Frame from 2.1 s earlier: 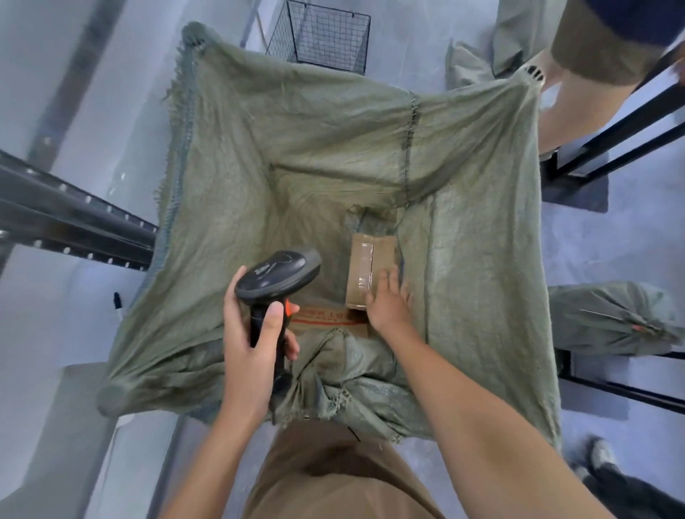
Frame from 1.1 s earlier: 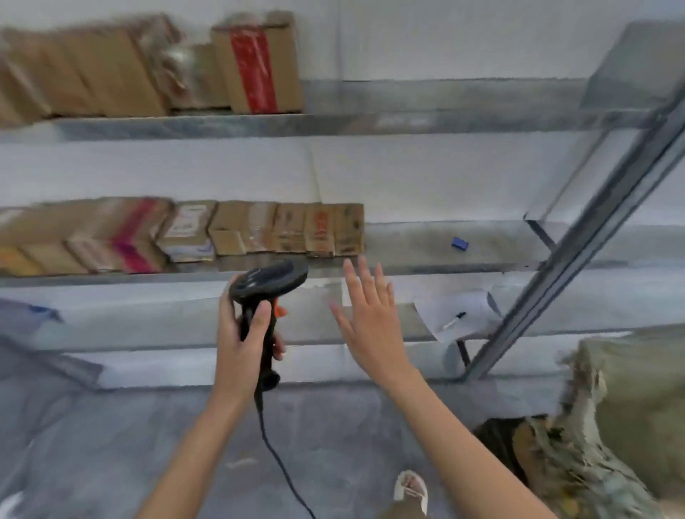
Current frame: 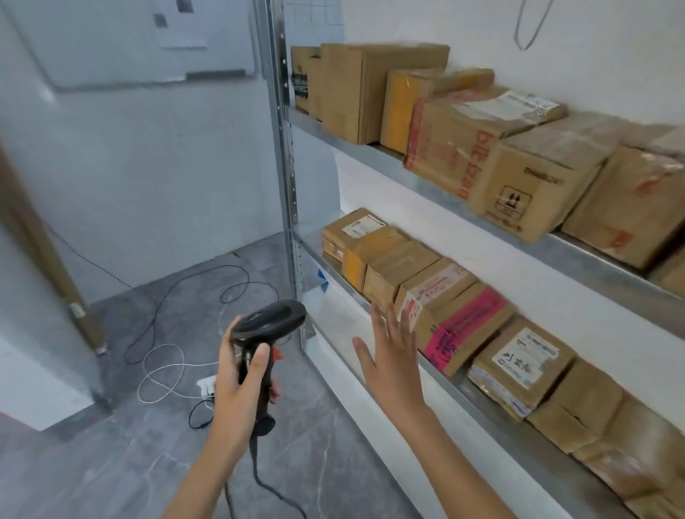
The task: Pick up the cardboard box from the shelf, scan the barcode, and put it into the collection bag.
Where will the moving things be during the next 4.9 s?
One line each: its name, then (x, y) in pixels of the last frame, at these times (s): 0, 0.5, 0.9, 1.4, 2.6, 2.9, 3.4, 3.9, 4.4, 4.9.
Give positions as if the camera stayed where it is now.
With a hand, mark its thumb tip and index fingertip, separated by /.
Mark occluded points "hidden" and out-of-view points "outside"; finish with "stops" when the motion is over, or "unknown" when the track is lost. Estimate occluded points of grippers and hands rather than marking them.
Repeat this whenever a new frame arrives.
black handheld barcode scanner: (262, 339) (291, 237) (298, 203) (325, 207) (300, 214) (297, 203) (280, 170) stops
cardboard box with white shipping label: (351, 234) (351, 234) (351, 234) (359, 230) (329, 224) (335, 216) (329, 202) stops
left hand: (265, 346)/(253, 315) (293, 238)/(288, 226) (298, 203)/(299, 202) (324, 205)/(326, 204) (298, 211)/(301, 210) (296, 201)/(300, 200) (272, 175)/(279, 158) (275, 181)/(286, 159) (274, 180)/(285, 160) (271, 177)/(282, 159)
right hand: (357, 334)/(376, 299) (333, 255)/(353, 235) (321, 221)/(341, 213) (332, 224)/(361, 223) (317, 224)/(346, 213) (321, 220)/(348, 208) (318, 203)/(345, 189) stops

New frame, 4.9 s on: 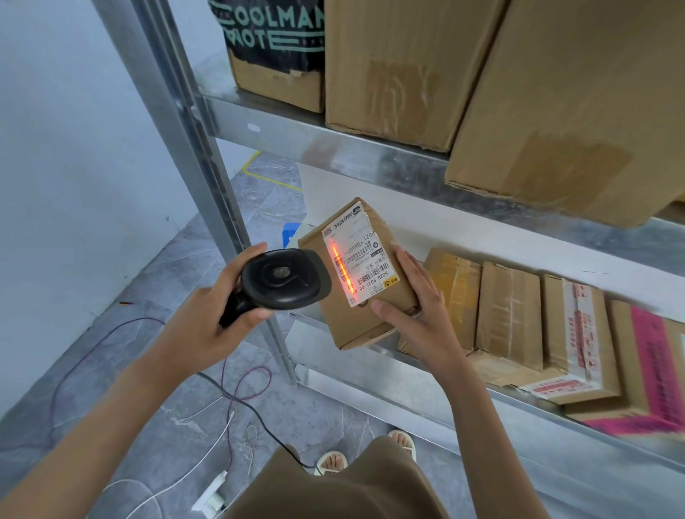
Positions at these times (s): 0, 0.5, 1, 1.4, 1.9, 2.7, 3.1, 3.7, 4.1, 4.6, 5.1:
black handheld barcode scanner: (277, 282) (276, 282) (334, 296) (331, 305) (330, 312) (339, 317) (426, 318) outside outside hidden hidden
cardboard box with white shipping label: (359, 273) (363, 270) (420, 250) (421, 254) (421, 255) (437, 269) (587, 324) outside hidden hidden hidden
left hand: (268, 308)/(262, 244) (267, 303)/(260, 242) (331, 310)/(315, 267) (330, 319)/(313, 274) (327, 326)/(313, 283) (337, 331)/(325, 285) (434, 332)/(414, 284) outside outside unknown
right hand: (374, 302)/(395, 246) (375, 297)/(399, 244) (395, 287)/(446, 259) (394, 292)/(444, 265) (393, 296)/(445, 269) (412, 312)/(475, 285) (547, 358)/(637, 346) outside unknown

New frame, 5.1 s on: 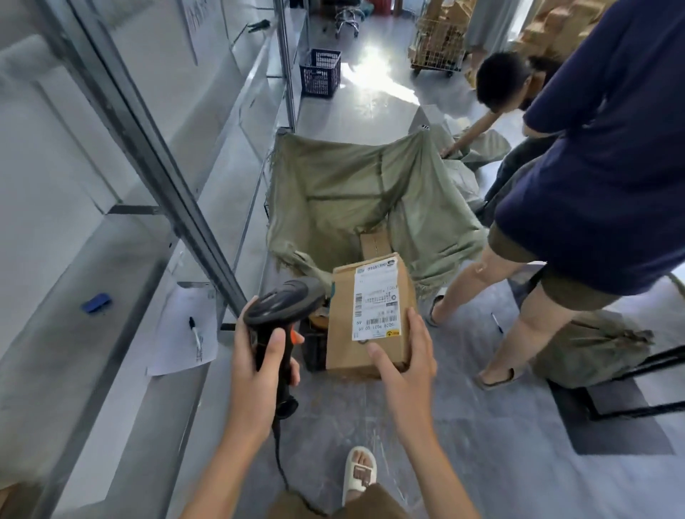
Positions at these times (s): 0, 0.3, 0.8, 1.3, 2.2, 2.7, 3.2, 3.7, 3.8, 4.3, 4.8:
black handheld barcode scanner: (279, 319) (299, 254) (307, 200) (316, 199) (322, 209) (289, 221) outside hidden hidden hidden hidden
cardboard box with white shipping label: (370, 315) (365, 272) (372, 223) (356, 235) (350, 241) (361, 247) (387, 259) hidden hidden hidden hidden
left hand: (279, 329)/(271, 306) (305, 249)/(291, 255) (307, 198)/(304, 200) (321, 192)/(314, 204) (326, 200)/(317, 216) (298, 215)/(269, 223) outside unknown
right hand: (370, 343)/(409, 306) (367, 287)/(398, 258) (370, 220)/(396, 209) (342, 259)/(353, 242) (343, 254)/(352, 243) (315, 202)/(316, 186) (246, 444)/(207, 402) unknown

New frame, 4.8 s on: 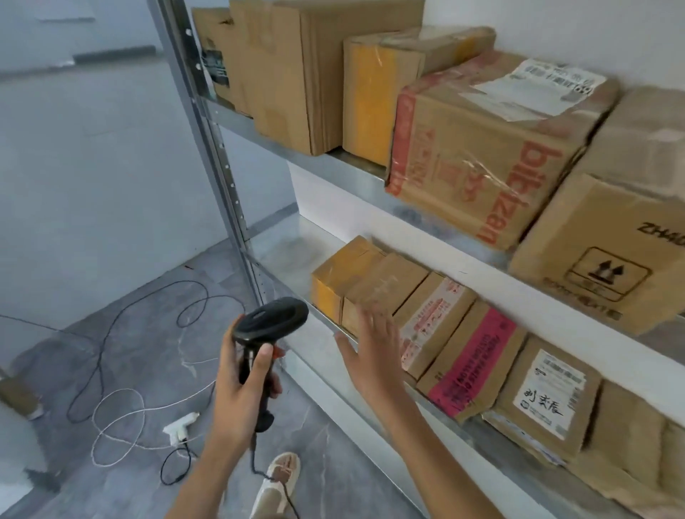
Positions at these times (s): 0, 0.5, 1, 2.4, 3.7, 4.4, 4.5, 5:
black handheld barcode scanner: (264, 337) (257, 241) (260, 235) (249, 238) (231, 231) (231, 230) (237, 229) (312, 249)
cardboard box with yellow tape: (345, 276) (345, 276) (344, 265) (324, 262) (311, 255) (308, 257) (311, 261) (398, 306)
left hand: (268, 348)/(256, 315) (255, 243)/(259, 232) (256, 234)/(264, 226) (246, 236)/(254, 232) (226, 234)/(234, 215) (226, 234)/(235, 216) (233, 234)/(238, 212) (307, 250)/(318, 232)
right hand: (337, 329)/(358, 296) (308, 264)/(347, 253) (304, 267)/(334, 251) (315, 258)/(347, 252) (295, 254)/(326, 239) (292, 254)/(328, 243) (294, 258)/(330, 247) (383, 307)/(435, 306)

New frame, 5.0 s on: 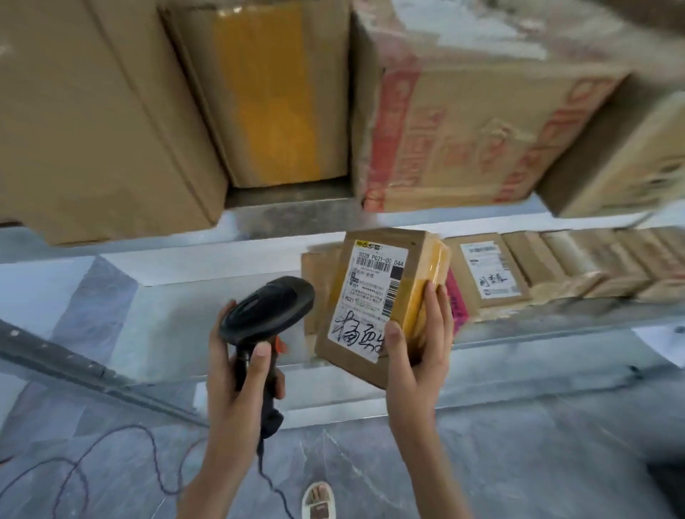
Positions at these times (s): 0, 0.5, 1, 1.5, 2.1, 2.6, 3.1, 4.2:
black handheld barcode scanner: (261, 329) (666, 366) outside outside outside outside outside outside
cardboard box with yellow tape: (381, 305) outside outside outside outside outside outside outside
left hand: (263, 336)/(245, 303) (683, 378)/(662, 355) outside outside outside outside outside outside
right hand: (393, 322)/(429, 282) outside outside outside outside outside outside outside

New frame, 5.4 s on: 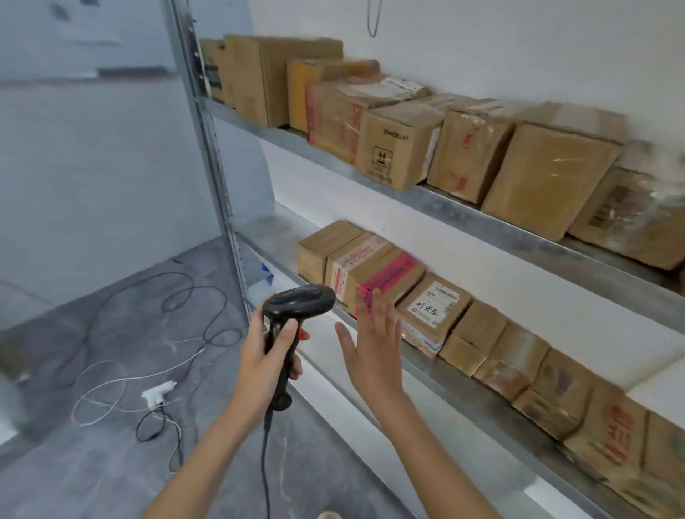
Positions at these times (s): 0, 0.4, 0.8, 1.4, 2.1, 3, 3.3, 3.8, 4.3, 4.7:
black handheld barcode scanner: (292, 318) (279, 260) (276, 215) (271, 210) (246, 211) (244, 214) (239, 211) (237, 207) (243, 200) (297, 209)
cardboard box with blue-and-white label: (325, 249) (325, 249) (325, 249) (334, 247) (302, 241) (311, 244) (311, 247) (301, 233) (305, 228) (338, 259)
left hand: (294, 320)/(287, 301) (282, 260)/(275, 248) (277, 214)/(277, 214) (270, 210)/(273, 209) (246, 210)/(249, 209) (243, 212)/(248, 214) (237, 210)/(243, 211) (235, 208)/(241, 198) (239, 201)/(247, 193) (291, 207)/(302, 205)
right hand: (341, 320)/(361, 287) (320, 251)/(340, 229) (307, 238)/(333, 223) (288, 254)/(322, 247) (292, 232)/(313, 228) (290, 226)/(315, 221) (298, 229)/(316, 223) (285, 222)/(311, 214) (290, 216)/(314, 205) (327, 244)/(357, 240)

